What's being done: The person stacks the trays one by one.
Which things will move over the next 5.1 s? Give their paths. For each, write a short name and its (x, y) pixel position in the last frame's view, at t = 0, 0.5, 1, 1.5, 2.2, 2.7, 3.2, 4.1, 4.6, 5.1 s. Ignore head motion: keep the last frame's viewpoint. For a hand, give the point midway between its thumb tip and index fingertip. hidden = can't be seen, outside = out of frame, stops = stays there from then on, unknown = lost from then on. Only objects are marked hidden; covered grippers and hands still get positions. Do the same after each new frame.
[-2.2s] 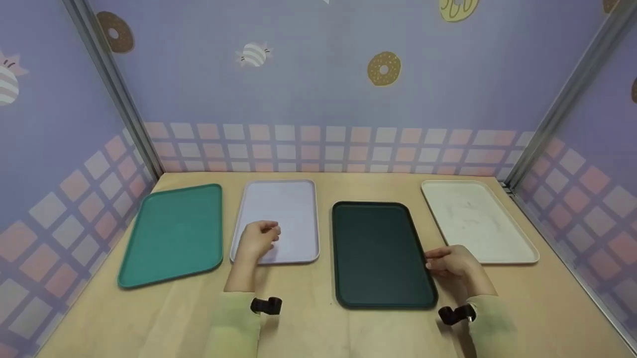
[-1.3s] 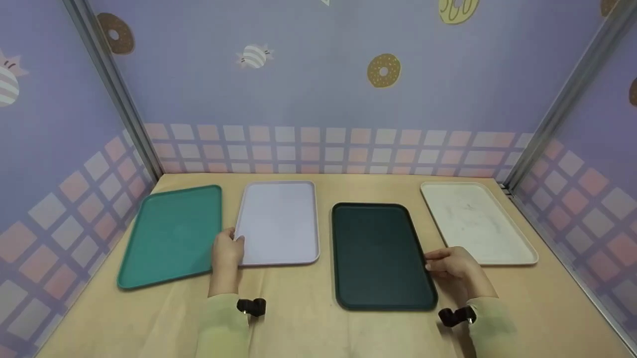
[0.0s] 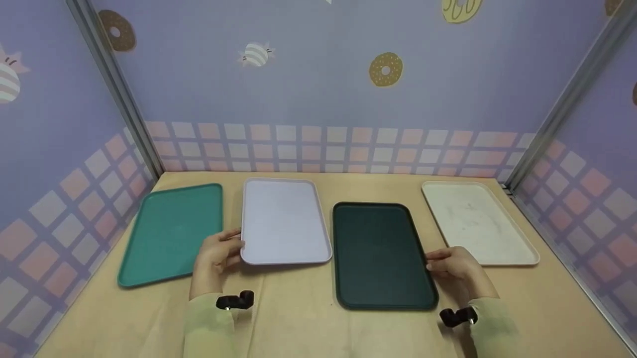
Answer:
lavender tray: (285, 220) (282, 222) (286, 214) (316, 213) (362, 230) (377, 237) (382, 245) (381, 251) stops
left hand: (241, 233) (239, 234) (241, 230) (267, 226) (309, 235) (327, 243) (334, 256) stops
right hand: (422, 258) (422, 258) (426, 247) (404, 231) (403, 231) (416, 233) (419, 240) (418, 245) stops

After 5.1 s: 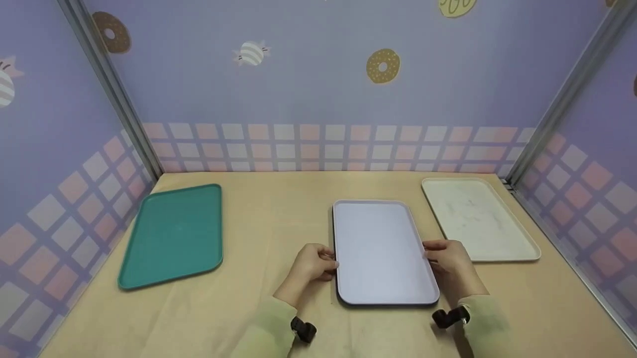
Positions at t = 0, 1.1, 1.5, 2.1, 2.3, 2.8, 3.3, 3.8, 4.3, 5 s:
teal tray: (175, 234) (175, 234) (175, 234) (175, 234) (175, 234) (177, 233) (184, 233) (189, 231) (192, 231) (214, 224)
left hand: (333, 256) (279, 223) (239, 218) (143, 228) (122, 235) (124, 255) (130, 256) (142, 249) (147, 249) (171, 238)

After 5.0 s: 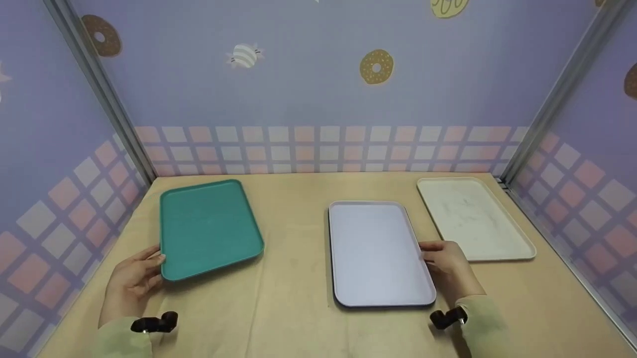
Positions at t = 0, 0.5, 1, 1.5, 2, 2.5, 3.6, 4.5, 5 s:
teal tray: (208, 228) (242, 217) (280, 212) (315, 215) (337, 221) (359, 227) (377, 244) stops
left hand: (165, 243) (195, 233) (232, 226) (264, 228) (286, 231) (308, 238) (330, 256) (332, 262) (331, 257)
right hand: (415, 247) (415, 247) (415, 247) (415, 230) (392, 228) (403, 229) (418, 243) stops

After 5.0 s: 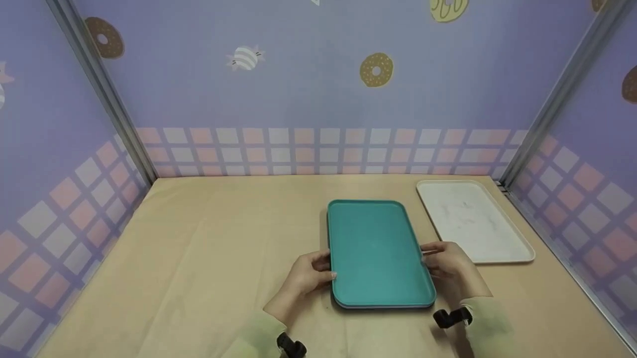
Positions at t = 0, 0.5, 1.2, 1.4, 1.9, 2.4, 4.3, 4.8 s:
right hand: (417, 250) (417, 251) (440, 238) (447, 235) (471, 228) (498, 218) unknown

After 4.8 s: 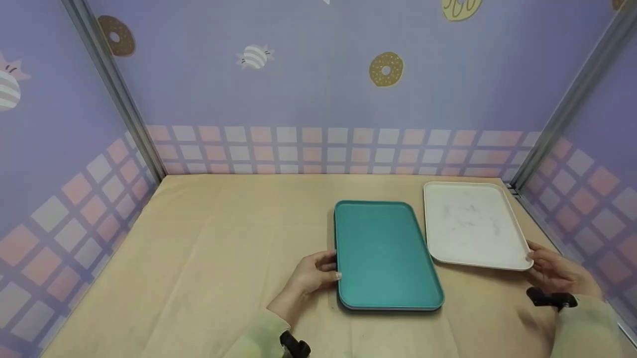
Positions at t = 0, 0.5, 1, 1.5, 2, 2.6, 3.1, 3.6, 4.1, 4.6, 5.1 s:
white tray: (472, 224) (467, 217) (463, 210) (436, 210) (421, 213) (394, 226) (389, 231) (387, 239) (384, 244) stops

